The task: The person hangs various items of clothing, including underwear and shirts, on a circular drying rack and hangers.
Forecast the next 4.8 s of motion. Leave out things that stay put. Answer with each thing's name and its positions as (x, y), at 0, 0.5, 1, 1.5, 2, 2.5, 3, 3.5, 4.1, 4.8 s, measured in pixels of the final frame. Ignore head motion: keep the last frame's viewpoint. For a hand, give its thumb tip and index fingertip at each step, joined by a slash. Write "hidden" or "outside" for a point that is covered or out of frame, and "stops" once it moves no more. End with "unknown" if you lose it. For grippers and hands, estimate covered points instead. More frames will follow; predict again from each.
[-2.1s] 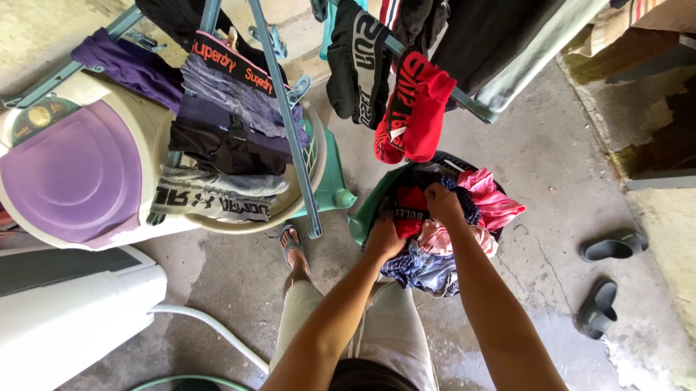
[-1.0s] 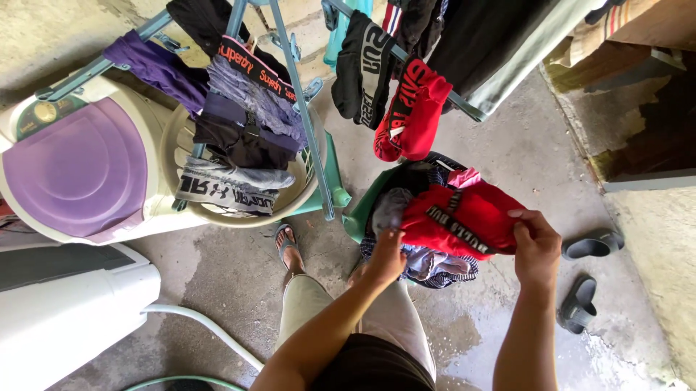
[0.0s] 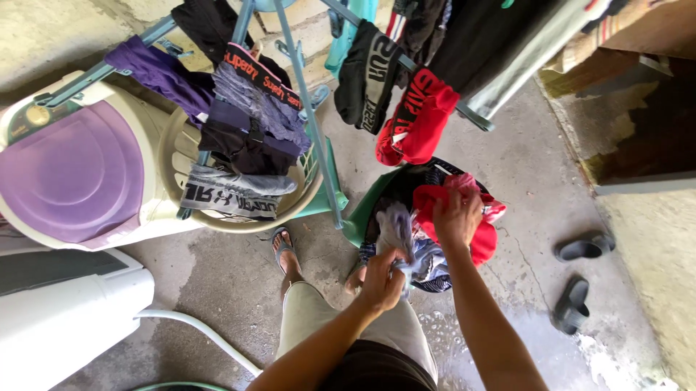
olive green underwear: hidden (402, 201) (427, 199) (424, 249) (328, 255) (171, 280) (79, 227) (28, 200) (52, 206) (45, 161)
light blue underwear with teal-striped waistband: (396, 237) (397, 264) (401, 253) (343, 258) (275, 263) (126, 289) outside outside outside (12, 161)
left hand: (399, 264)/(403, 264) (404, 255)/(400, 252) (419, 226)/(409, 206) (411, 257)/(409, 218) (290, 232)/(297, 219) (153, 282)/(187, 254) (7, 211)/(36, 204) outside outside/(9, 187) (34, 132)/(68, 125)
right hand: (440, 200)/(449, 189) (411, 196)/(411, 191) (454, 212)/(444, 193) (442, 233)/(427, 218) (362, 295)/(367, 278) (152, 260)/(167, 253) (121, 228)/(135, 208) (85, 206)/(103, 183) (67, 178)/(119, 166) (5, 171)/(23, 126)

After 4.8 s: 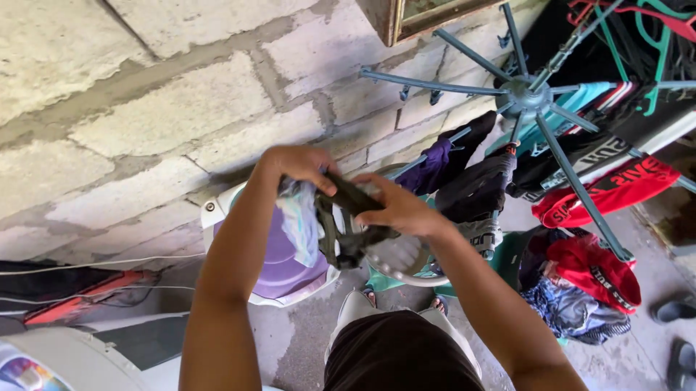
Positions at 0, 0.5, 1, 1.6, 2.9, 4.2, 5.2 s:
olive green underwear: (350, 217) (393, 178) (373, 196) stops
light blue underwear with teal-striped waistband: (299, 217) (354, 155) (328, 170) (318, 172) (348, 168) (326, 80) (321, 114)
left hand: (333, 195)/(336, 190) (383, 150)/(383, 139) (343, 125)/(341, 107) (294, 173)/(285, 162) (313, 179)/(333, 174) (330, 50)/(325, 24) (333, 80)/(330, 79)
right hand: (357, 224)/(350, 191) (406, 181)/(413, 161) (346, 187)/(347, 162) (371, 148)/(360, 127) (356, 108)/(334, 125) (330, 91)/(340, 69) (424, 73)/(435, 64)

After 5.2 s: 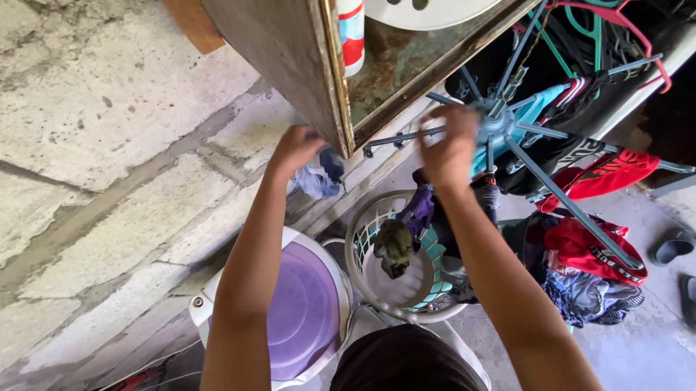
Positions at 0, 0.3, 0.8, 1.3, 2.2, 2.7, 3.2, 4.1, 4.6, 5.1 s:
light blue underwear with teal-striped waistband: (318, 176) (341, 191) (344, 211) (382, 261) (438, 314) (478, 350) (480, 321) (483, 276) (477, 288) (482, 236)
blue-grey circular drying rack with spokes: (493, 125) (491, 129) (486, 121) (495, 132) (510, 162) (486, 180) (474, 205) (479, 216) (493, 228) (479, 190)
left hand: (322, 140)/(317, 138) (352, 170)/(341, 155) (357, 188)/(350, 177) (389, 227)/(380, 217) (467, 312)/(449, 313) (483, 289)/(447, 293) (527, 189)/(500, 185) (517, 198)/(492, 188) (521, 225)/(510, 209) (505, 172)/(486, 162)
right hand: (426, 124)/(437, 114) (487, 108)/(524, 90) (488, 129)/(511, 101) (491, 135)/(507, 105) (499, 170)/(505, 122) (494, 197)/(490, 150) (485, 215)/(477, 191) (486, 219)/(472, 187) (501, 228)/(477, 193) (486, 186)/(460, 161)

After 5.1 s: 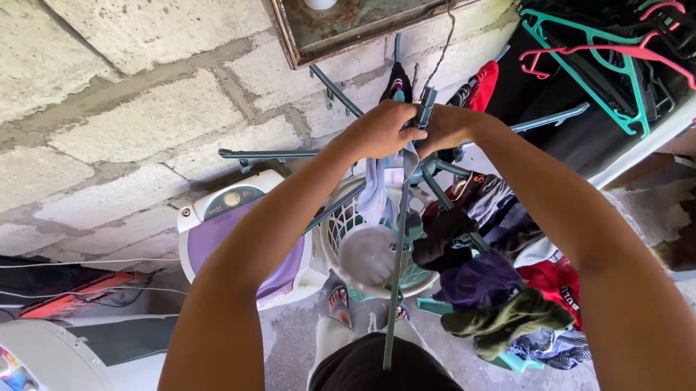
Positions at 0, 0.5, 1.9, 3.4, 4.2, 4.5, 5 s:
red boxer briefs with black lettered waistband: (555, 285) (555, 285) (555, 285) (555, 285) (555, 285) (555, 285) (536, 280)
light blue underwear with teal-striped waistband: (383, 185) (386, 184) (166, 251) (363, 175) stops
blue-grey circular drying rack with spokes: (413, 161) (418, 150) (396, 129) stops
light pink satin garment: hidden hidden hidden hidden (505, 292) (508, 302) (513, 305)
left hand: (424, 137)/(413, 125) (431, 121)/(416, 116) (113, 241)/(144, 202) (256, 243)/(267, 227) (493, 315)/(488, 300) (507, 315)/(498, 309) (506, 319)/(501, 306)
right hand: (422, 159)/(410, 133) (425, 149)/(417, 130) (410, 268)/(412, 238) (371, 312)/(368, 309) (513, 297)/(506, 288) (520, 304)/(518, 293) (539, 308)/(549, 292)

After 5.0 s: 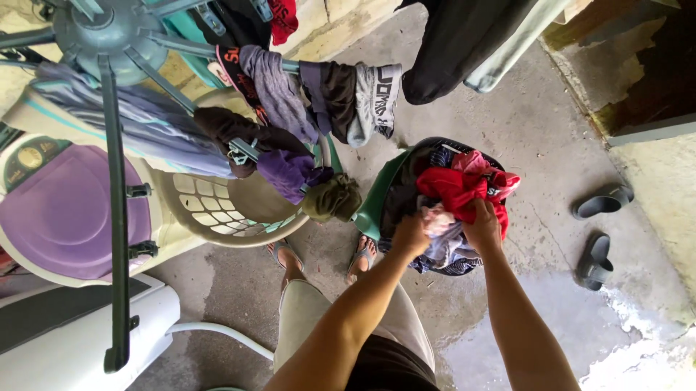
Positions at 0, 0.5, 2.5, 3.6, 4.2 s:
pale lilac underwear: hidden hidden (437, 227) (448, 217) (399, 282)
light pink satin garment: (437, 220) (507, 217) (466, 191) stops
navy and white patterned garment: (451, 252) (472, 200) (483, 226) stops
left hand: (429, 237)/(426, 223) (496, 239)/(489, 228) (444, 201)/(429, 180) (448, 222)/(446, 209) (390, 269)/(359, 256)
right hand: (463, 220)/(474, 200) (487, 210)/(496, 206) (481, 226)/(493, 208) (461, 224)/(466, 210) (439, 260)/(426, 257)

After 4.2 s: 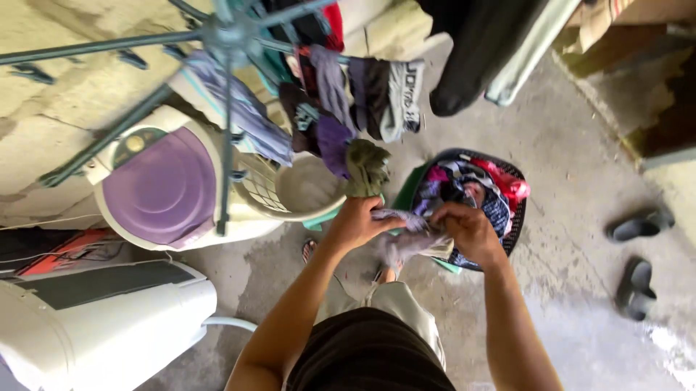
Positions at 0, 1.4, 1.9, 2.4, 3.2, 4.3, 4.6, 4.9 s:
pale lilac underwear: (411, 237) (194, 229) (192, 210) (179, 181) (178, 210) (235, 134) (228, 137) (245, 133)
left hand: (402, 222)/(377, 213) (107, 201)/(112, 184) (90, 201)/(110, 177) (71, 191)/(56, 148) (85, 195)/(110, 195) (200, 145)/(202, 143) (186, 162)/(197, 153) (190, 152)/(209, 146)
right hand: (446, 220)/(434, 218) (165, 218)/(174, 219) (153, 176)/(165, 188) (180, 183)/(186, 182) (149, 226)/(157, 212) (265, 192)/(268, 182) (217, 180)/(233, 160) (240, 182)/(240, 173)

